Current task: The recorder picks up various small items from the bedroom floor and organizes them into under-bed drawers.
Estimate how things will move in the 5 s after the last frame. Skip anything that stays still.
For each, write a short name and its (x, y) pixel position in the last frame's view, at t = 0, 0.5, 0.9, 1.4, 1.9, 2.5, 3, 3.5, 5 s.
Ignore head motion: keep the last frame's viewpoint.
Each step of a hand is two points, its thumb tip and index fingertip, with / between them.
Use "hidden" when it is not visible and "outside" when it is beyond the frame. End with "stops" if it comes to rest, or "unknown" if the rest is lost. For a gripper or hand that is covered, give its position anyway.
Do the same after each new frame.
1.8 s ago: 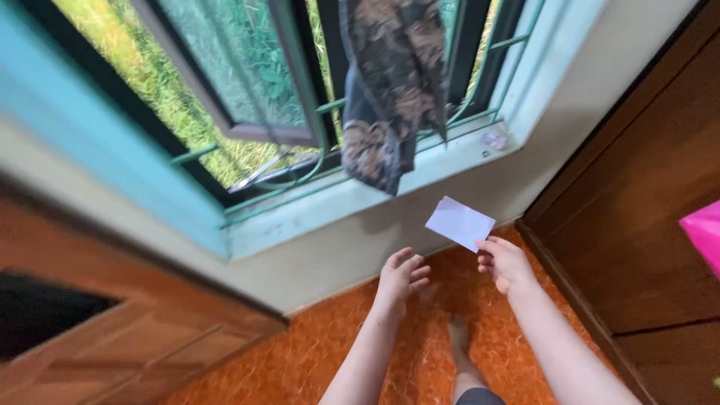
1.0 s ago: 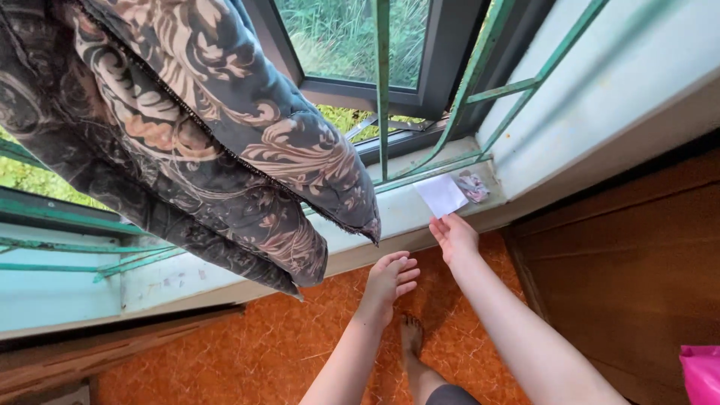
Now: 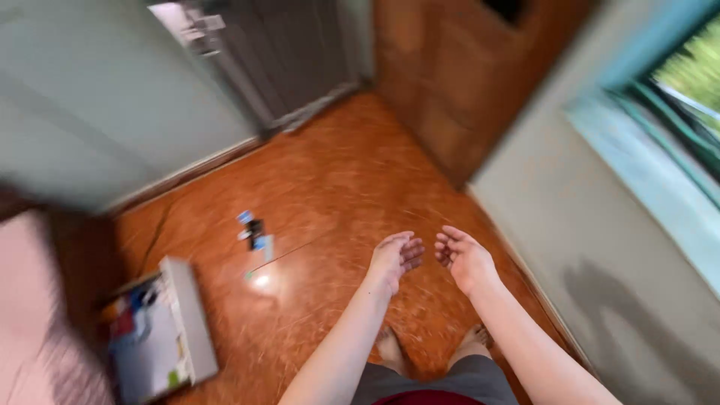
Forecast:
long white flat packet: (269, 247) (269, 247) (269, 247) (269, 247) (269, 247) (269, 247) (269, 247) (266, 247) (170, 348)
green and red sticker: (249, 276) (249, 276) (249, 276) (249, 276) (249, 276) (249, 276) (254, 261) (253, 251) hidden
blue and white sticker: (260, 242) (260, 242) (260, 242) (260, 242) (260, 242) (260, 242) (286, 230) (299, 224) (299, 224)
black glossy wrapper: (254, 232) (254, 232) (254, 232) (254, 232) (254, 232) (254, 232) (245, 238) (307, 230) (307, 230)
left hand: (403, 236)/(411, 233) (241, 290)/(251, 280) (208, 286)/(213, 281) (193, 292)/(198, 288) (228, 281)/(230, 279) (258, 264)/(252, 272) (266, 265)/(263, 268) (262, 255)/(260, 256) (162, 360)/(171, 354)
right hand: (453, 243)/(446, 229) (286, 226)/(279, 222) (251, 208)/(249, 209) (216, 211)/(217, 214) (246, 239)/(245, 238) (270, 236)/(271, 230) (266, 231)/(268, 228) (274, 239)/(272, 239) (163, 343)/(169, 343)

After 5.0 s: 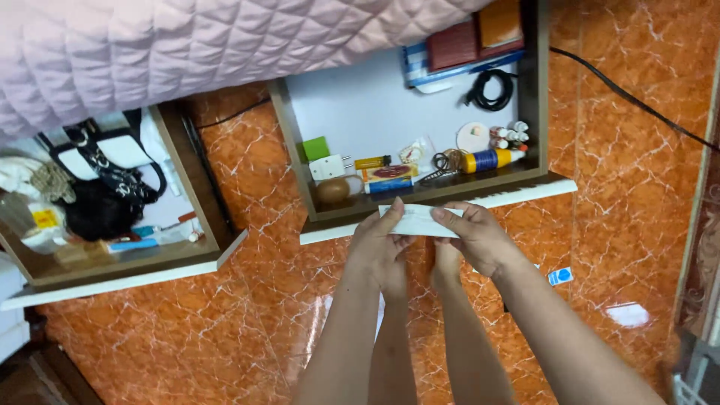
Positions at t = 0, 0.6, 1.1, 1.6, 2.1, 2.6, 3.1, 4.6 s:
long white flat packet: (420, 220) (398, 176) (390, 144) (380, 129) (384, 163) stops
blue and white sticker: (500, 286) (500, 286) (500, 286) (500, 286) (500, 286) (500, 286) (500, 286) (430, 288)
blue and white sticker: (559, 276) (559, 276) (559, 276) (559, 276) (559, 276) (559, 276) (559, 276) (505, 292)
die-cut cartoon sticker with white back: (497, 269) (497, 269) (497, 269) (497, 269) (497, 269) (497, 269) (497, 269) (502, 294)
left hand: (397, 203)/(404, 209) (370, 167)/(376, 175) (360, 142)/(360, 139) (361, 134)/(362, 130) (386, 155)/(388, 151) (480, 259)/(482, 256) (512, 315)/(513, 314) (502, 292)/(501, 296)
right hand: (438, 212)/(431, 215) (411, 162)/(411, 168) (399, 139)/(402, 135) (396, 131)/(391, 122) (422, 153)/(417, 146) (508, 299)/(508, 290) (552, 332)/(565, 332) (541, 310)/(549, 302)

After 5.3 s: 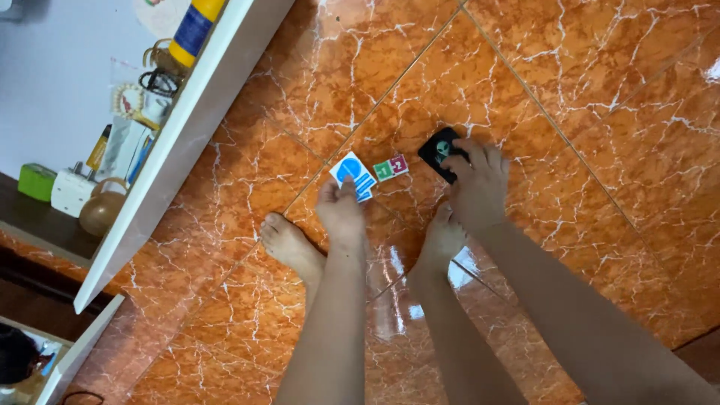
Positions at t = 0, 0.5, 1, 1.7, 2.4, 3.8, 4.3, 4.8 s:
green and red sticker: (390, 168) (394, 168) (399, 168) (539, 113) (371, 179) outside outside outside
blue and white sticker: (362, 191) (363, 198) (365, 199) (397, 168) (345, 182) hidden hidden hidden
blue and white sticker: (352, 174) (355, 178) (359, 174) (380, 118) (367, 131) hidden hidden hidden
die-cut cartoon sticker with white back: (444, 151) (415, 139) stops
left hand: (348, 177)/(353, 181) (345, 187)/(348, 190) (329, 200)/(333, 192) (320, 185)/(318, 156) (186, 277)/(247, 208) outside outside outside
right hand: (459, 180)/(448, 168) (416, 170)/(411, 158) (390, 195)/(395, 181) (601, 147)/(617, 131) (321, 267)/(337, 225) outside outside outside

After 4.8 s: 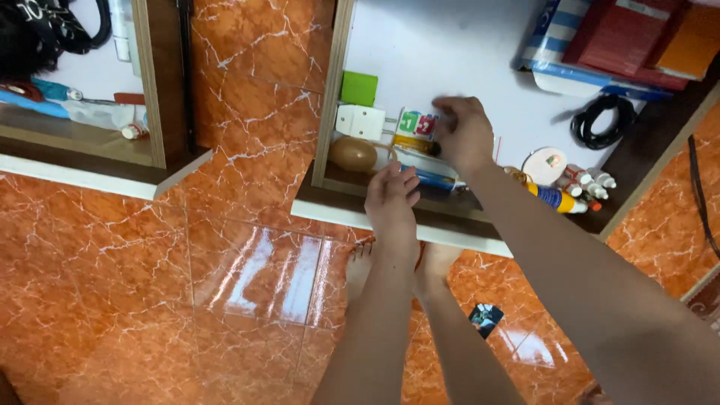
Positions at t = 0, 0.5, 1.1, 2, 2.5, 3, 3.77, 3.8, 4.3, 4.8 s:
green and red sticker: (417, 124) (404, 172) stops
black glossy wrapper: (485, 320) (485, 320) outside outside outside hidden hidden hidden hidden hidden
die-cut cartoon sticker with white back: (480, 315) (480, 315) (480, 315) outside outside hidden hidden hidden hidden hidden
left hand: (395, 171)/(399, 165) (484, 243)/(486, 237) outside outside outside unknown
right hand: (439, 124)/(440, 107) (597, 241)/(599, 223) outside outside outside unknown

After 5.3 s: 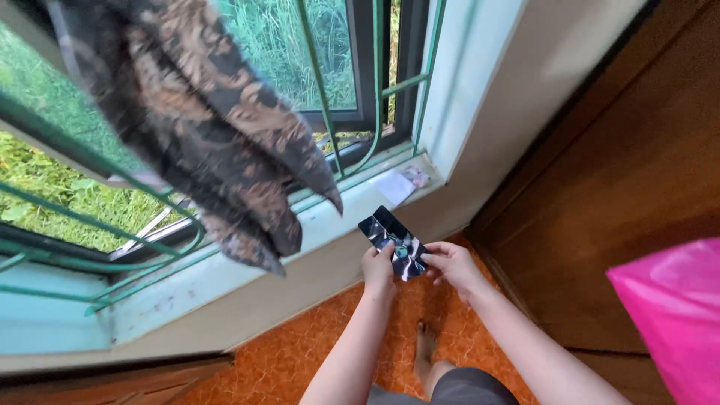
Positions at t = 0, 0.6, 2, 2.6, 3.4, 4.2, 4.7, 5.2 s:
black glossy wrapper: (395, 243) (428, 237) (436, 239) (455, 216) hidden hidden hidden hidden
pink patterned sticker: (416, 177) (416, 177) (443, 219) (449, 207) hidden hidden hidden hidden
left hand: (391, 242)/(395, 241) (391, 247)/(389, 250) (417, 261)/(410, 259) (521, 302)/(524, 292) outside outside outside outside
right hand: (425, 253)/(421, 249) (451, 250)/(447, 248) (434, 256)/(445, 248) (560, 343)/(562, 336) outside outside outside outside

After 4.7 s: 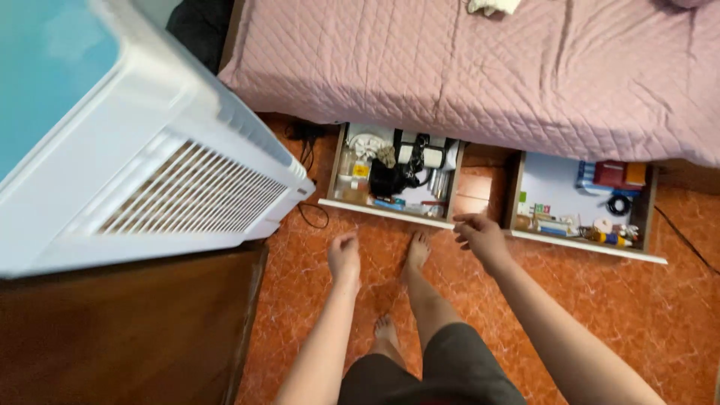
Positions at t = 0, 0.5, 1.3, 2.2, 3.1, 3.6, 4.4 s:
white-fronted drawer with handbags: (394, 174) (394, 174) (417, 186) stops
left hand: (354, 236)/(355, 237) (397, 223)/(394, 214) (408, 233)/(406, 231) (409, 222)/(406, 223) (385, 202)/(382, 186) (386, 182)/(387, 166) (383, 175)/(386, 161)
right hand: (462, 222)/(457, 218) (438, 225)/(439, 220) (432, 232)/(433, 230) (453, 204)/(465, 188) (396, 196)/(392, 180) (396, 195)/(393, 178) (397, 199)/(395, 188)

